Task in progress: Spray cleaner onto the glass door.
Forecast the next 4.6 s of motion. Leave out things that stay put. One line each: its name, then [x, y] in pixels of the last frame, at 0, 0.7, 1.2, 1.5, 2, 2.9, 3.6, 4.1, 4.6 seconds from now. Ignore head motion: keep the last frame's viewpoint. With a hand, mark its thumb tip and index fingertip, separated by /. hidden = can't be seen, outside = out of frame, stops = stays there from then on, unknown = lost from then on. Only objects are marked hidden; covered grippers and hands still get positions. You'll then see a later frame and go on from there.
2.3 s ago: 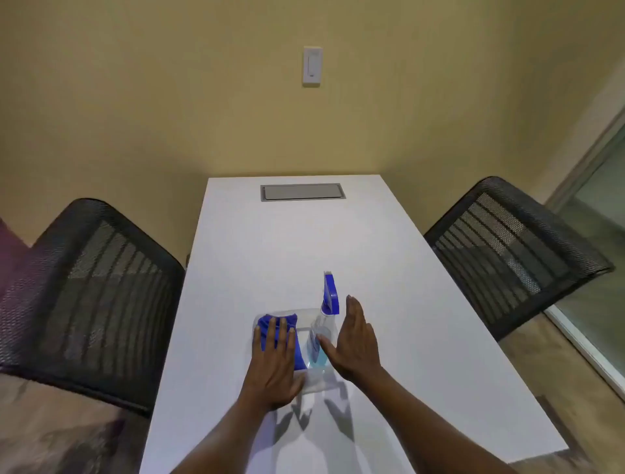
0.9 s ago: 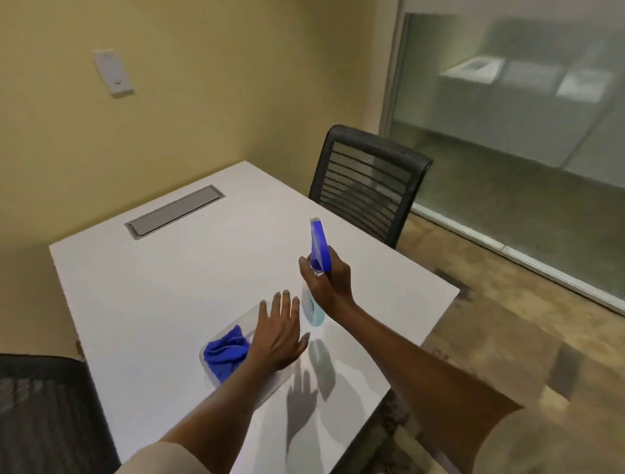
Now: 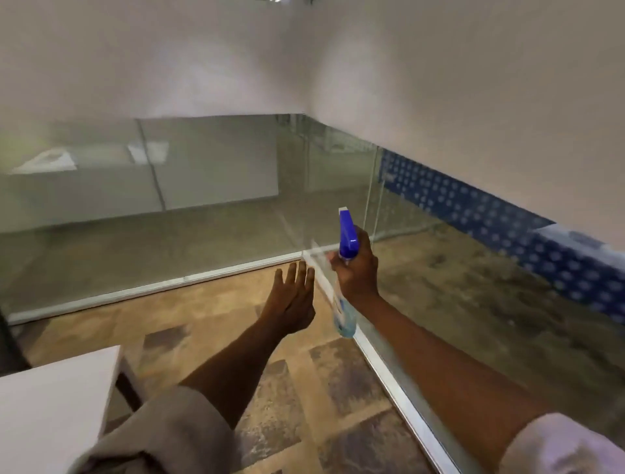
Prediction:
clear spray bottle with blue trigger head: [346, 277] outside outside hidden hidden hidden hidden hidden hidden
left hand: [309, 310]/[304, 274] outside outside unknown
right hand: [329, 254]/[346, 231] outside outside unknown

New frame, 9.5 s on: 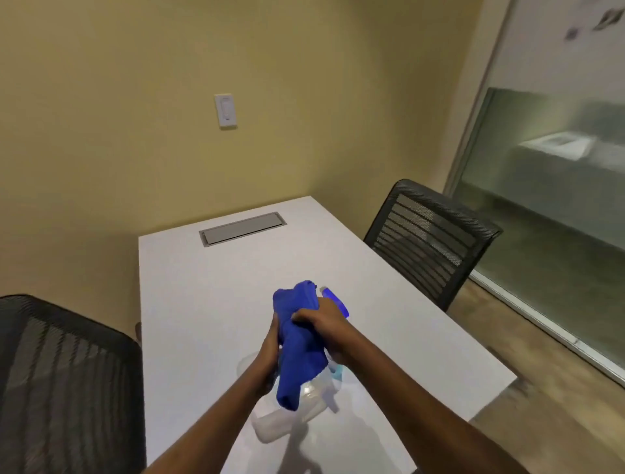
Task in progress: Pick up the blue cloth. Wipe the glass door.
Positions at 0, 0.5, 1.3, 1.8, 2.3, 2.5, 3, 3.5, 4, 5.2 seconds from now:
blue cloth: [298, 342] [476, 430] hidden hidden hidden hidden hidden hidden hidden hidden
left hand: [302, 312]/[298, 328] [431, 348]/[420, 314] unknown
right hand: [286, 323]/[295, 323] [466, 392]/[456, 368] unknown

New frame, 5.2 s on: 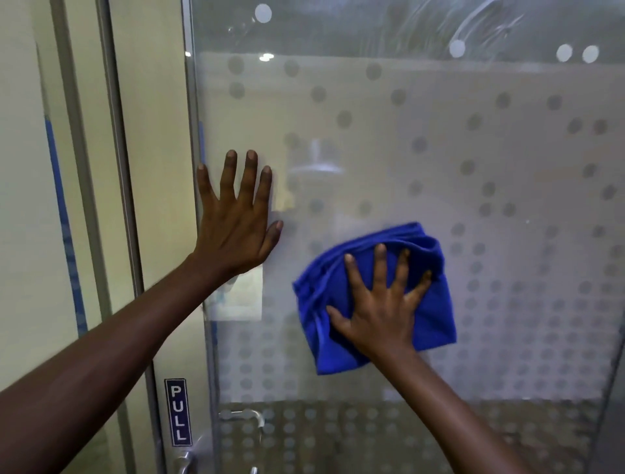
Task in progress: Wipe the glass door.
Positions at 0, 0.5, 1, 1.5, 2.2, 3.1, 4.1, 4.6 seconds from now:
blue cloth: [376, 298] [373, 198] [457, 314] [365, 273] [427, 185] [367, 190] [375, 199] [378, 203]
left hand: [281, 214]/[265, 160] [292, 225]/[268, 162] [290, 224]/[268, 162] [288, 222]/[268, 161] [290, 222]/[270, 162] [283, 216]/[269, 162] [295, 205]/[269, 170] [338, 197]/[310, 193]
right hand: [329, 299]/[353, 252] [320, 192]/[358, 141] [407, 297]/[455, 260] [317, 265]/[363, 221] [381, 169]/[442, 133] [313, 188]/[361, 130] [332, 184]/[358, 140] [387, 193]/[470, 161]

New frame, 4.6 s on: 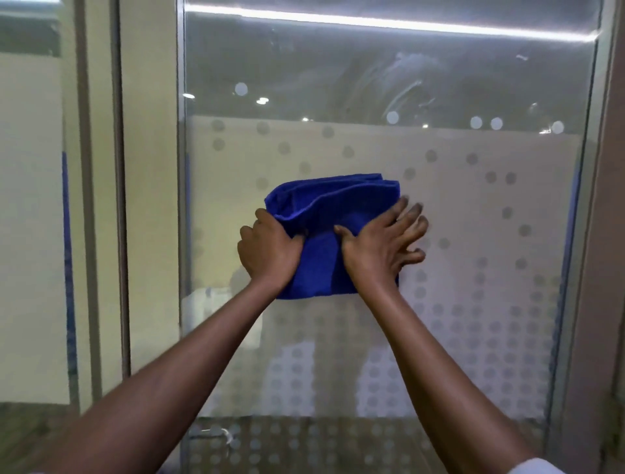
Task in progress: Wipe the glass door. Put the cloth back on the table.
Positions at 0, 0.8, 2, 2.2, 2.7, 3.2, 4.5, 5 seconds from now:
blue cloth: [330, 236] [154, 409] hidden hidden hidden hidden hidden hidden
left hand: [297, 230]/[273, 227] [90, 382]/[102, 390] unknown
right hand: [338, 228]/[402, 204] [201, 361]/[195, 354] unknown

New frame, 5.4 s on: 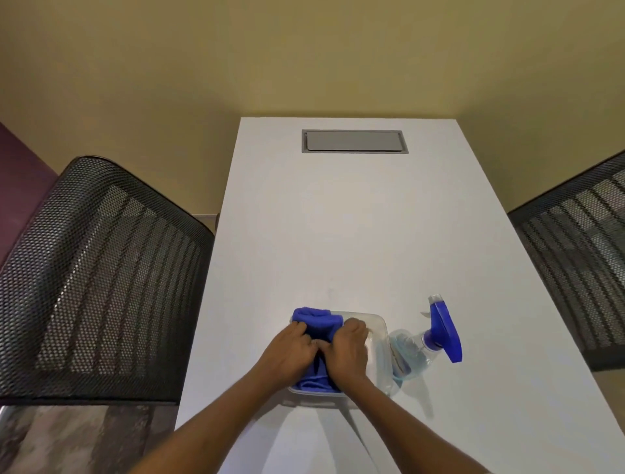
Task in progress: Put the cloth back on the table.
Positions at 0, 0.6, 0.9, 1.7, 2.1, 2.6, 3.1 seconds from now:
clear spray bottle with blue trigger head: [419, 349] [419, 349] [419, 349] [423, 358] [429, 352] [410, 353] [383, 353]
left hand: [301, 361]/[300, 362] [310, 352]/[307, 332] [311, 353]/[307, 329] [327, 357]/[303, 313] [327, 357]/[305, 313] stops
right hand: [326, 335]/[339, 333] [312, 366]/[314, 337] [328, 346]/[337, 330] [393, 345]/[429, 331] [405, 340]/[436, 333] [384, 334]/[424, 326] [364, 339]/[397, 332]

